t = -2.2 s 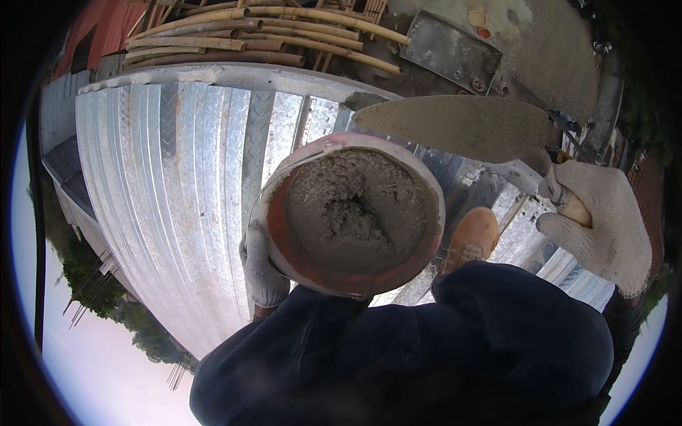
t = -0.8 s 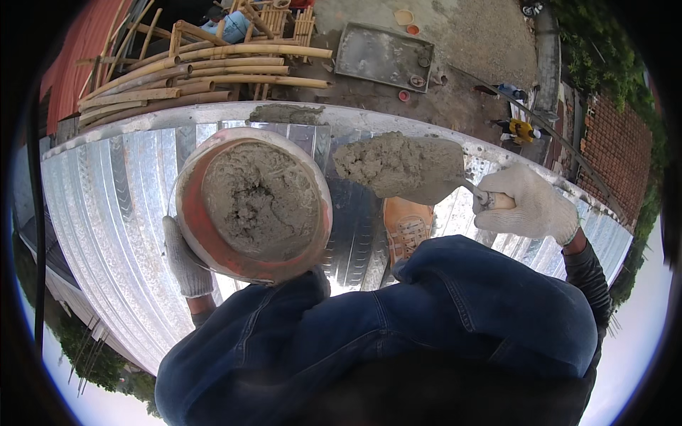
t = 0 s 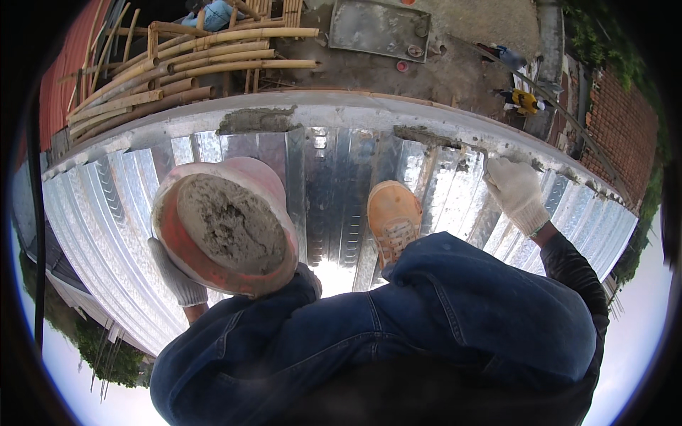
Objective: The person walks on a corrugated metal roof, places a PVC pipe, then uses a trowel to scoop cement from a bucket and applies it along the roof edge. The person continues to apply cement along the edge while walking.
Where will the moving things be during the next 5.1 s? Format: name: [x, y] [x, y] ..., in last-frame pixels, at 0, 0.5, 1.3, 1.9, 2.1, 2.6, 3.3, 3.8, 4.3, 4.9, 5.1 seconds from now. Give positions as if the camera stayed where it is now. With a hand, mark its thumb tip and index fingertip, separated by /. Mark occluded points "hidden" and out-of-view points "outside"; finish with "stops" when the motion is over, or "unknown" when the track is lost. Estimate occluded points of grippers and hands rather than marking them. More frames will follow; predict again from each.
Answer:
red plastic cement bucket: [226, 226] [228, 226] [226, 228] [226, 230] [227, 230] [228, 227] [258, 223] [256, 239] [238, 209] [230, 209] [230, 209]
wooden-handled trowel: [442, 142] [447, 138] [446, 138] [443, 136] [446, 142] [455, 143] [357, 179] [329, 246] [399, 175] [440, 136] [442, 138]
left hand: [149, 245]/[168, 224] [151, 244]/[170, 224] [150, 246]/[169, 226] [150, 249]/[169, 229] [149, 250]/[168, 230] [150, 246]/[169, 225] [184, 252]/[192, 231] [196, 262]/[205, 240] [151, 238]/[165, 226] [152, 229]/[168, 209] [152, 230]/[167, 211]
right hand: [489, 175]/[497, 173] [500, 167]/[507, 163] [500, 178]/[505, 175] [501, 157]/[505, 150] [504, 170]/[508, 165] [514, 172]/[517, 168] [429, 245]/[450, 221] [379, 281]/[399, 266] [470, 231]/[486, 220] [487, 181]/[491, 175] [496, 185]/[497, 177]

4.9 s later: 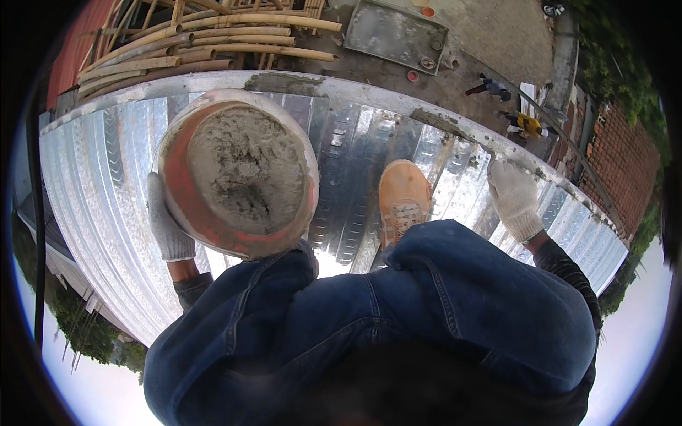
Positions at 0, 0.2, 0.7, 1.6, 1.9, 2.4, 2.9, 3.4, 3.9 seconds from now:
red plastic cement bucket: [237, 175] [236, 175] [237, 175] [233, 179] [232, 179] [224, 182] [235, 180] [249, 178] [267, 177]
wooden-handled trowel: [454, 131] [456, 133] [457, 126] [461, 135] [482, 145] [522, 161] [470, 146] [440, 166] [358, 106]
right hand: [494, 179]/[499, 173] [503, 183]/[504, 176] [509, 170]/[511, 163] [505, 173]/[507, 165] [520, 180]/[522, 175] [539, 186]/[541, 181] [507, 193]/[510, 183] [469, 194]/[480, 194] [440, 160]/[452, 126]

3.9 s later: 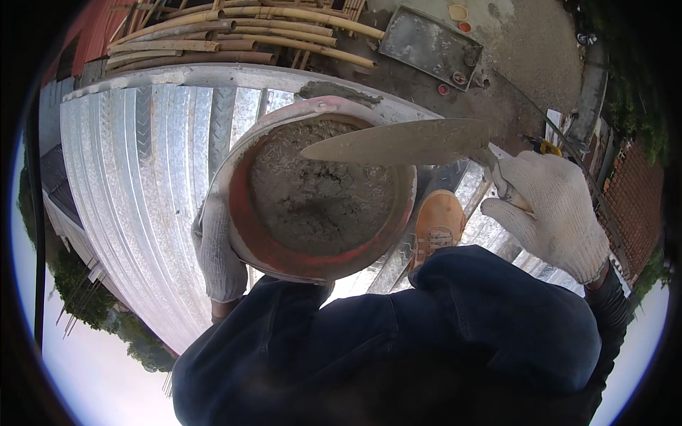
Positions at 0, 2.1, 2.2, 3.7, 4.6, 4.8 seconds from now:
red plastic cement bucket: [317, 190] [329, 198] [329, 198] [318, 198] stops
wooden-handled trowel: [426, 144] [362, 225] [357, 229] [216, 61] [211, 68] [214, 73]
left hand: [206, 204]/[221, 190] [239, 207]/[253, 188] [241, 207]/[255, 187] [242, 205]/[253, 214] [238, 207]/[252, 210] [236, 210]/[250, 213]
right hand: [491, 209]/[506, 180] [421, 268]/[433, 251] [411, 272]/[422, 257] [242, 62]/[270, 54] [262, 82]/[256, 69] [264, 87]/[259, 73]

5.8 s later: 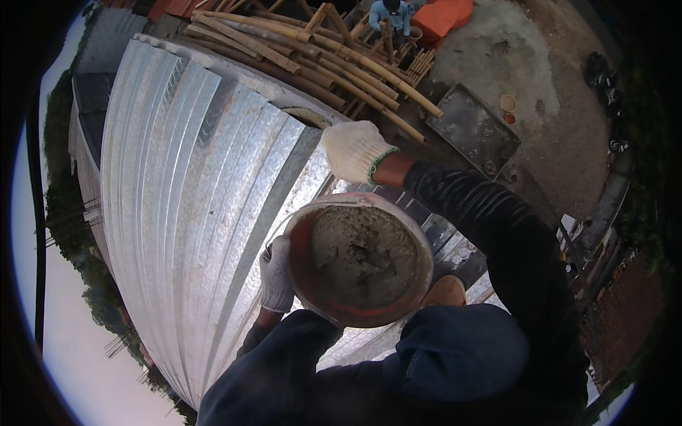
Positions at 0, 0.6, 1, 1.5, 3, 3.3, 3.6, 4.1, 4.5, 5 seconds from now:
red plastic cement bucket: [359, 260] [352, 257] [317, 239] [360, 256] [221, 224] [220, 223] [224, 223] [226, 234] stops
wooden-handled trowel: [310, 117] [335, 111] [415, 136] [461, 190] [101, 216] [107, 212] [161, 124] [231, 163] stops
left hand: [281, 237]/[294, 239] [274, 234]/[288, 238] [249, 204]/[267, 200] [307, 247]/[306, 236] [197, 248]/[197, 232] [198, 243]/[199, 231] [197, 245]/[199, 236] [193, 253]/[196, 243] stops
right hand: [338, 156]/[339, 152] [364, 155]/[368, 149] [430, 220]/[435, 211] [447, 271]/[446, 255] [129, 250]/[140, 241] [121, 232]/[131, 227] [180, 152]/[195, 152] [242, 124]/[255, 115] [270, 92]/[276, 88] [273, 88]/[277, 83]

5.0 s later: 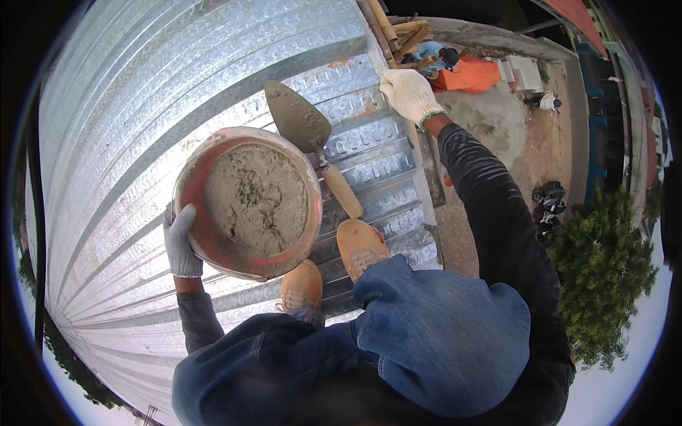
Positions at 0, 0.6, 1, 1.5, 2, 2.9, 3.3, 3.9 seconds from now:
red plastic cement bucket: [248, 203] [252, 202] [252, 200] [264, 201] [287, 209] [245, 189] [240, 188] [265, 191]
wooden-handled trowel: [305, 129] [307, 126] [308, 126] [351, 109] [353, 200] [423, 186] [422, 159] [416, 161]
left hand: [190, 210]/[191, 191] [191, 209]/[193, 188] [189, 207]/[192, 187] [183, 202]/[194, 191] [234, 179]/[243, 194] [178, 157]/[182, 170] [176, 151]/[181, 162] [196, 150]/[195, 170]
right hand: [383, 88]/[386, 86] [332, 195]/[342, 176] [340, 181]/[349, 163] [380, 194]/[387, 166] [406, 239]/[421, 219] [451, 236]/[453, 235] [427, 203]/[435, 200] [417, 223]/[428, 213]

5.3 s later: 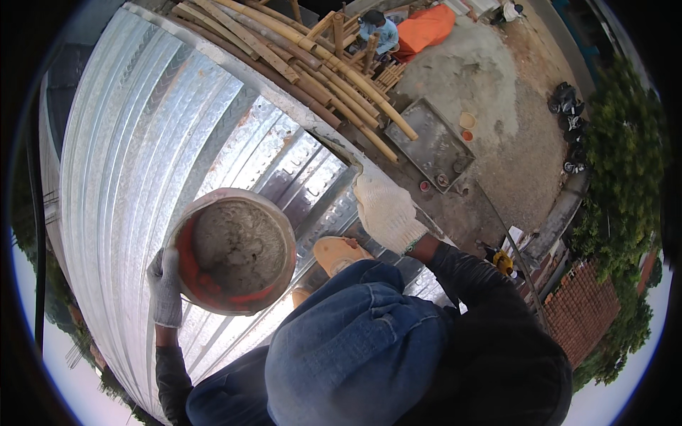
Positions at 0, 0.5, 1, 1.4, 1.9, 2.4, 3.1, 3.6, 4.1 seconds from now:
wooden-handled trowel: [340, 150] [372, 156] [389, 195] [302, 217] [279, 260] [273, 243] [361, 148] [348, 144] [344, 151]
left hand: [170, 249]/[180, 261] [170, 249]/[181, 253] [176, 251]/[186, 259] [190, 237]/[200, 257] [188, 215]/[202, 235] [181, 227]/[190, 227] [172, 238]/[182, 235] stops
right hand: [362, 203]/[366, 191] [404, 207]/[402, 194] [427, 238]/[426, 223] [362, 256]/[361, 232] [328, 283]/[332, 263] [339, 276]/[336, 251] [393, 175]/[399, 164] [383, 164]/[392, 156] [375, 200]/[378, 183]

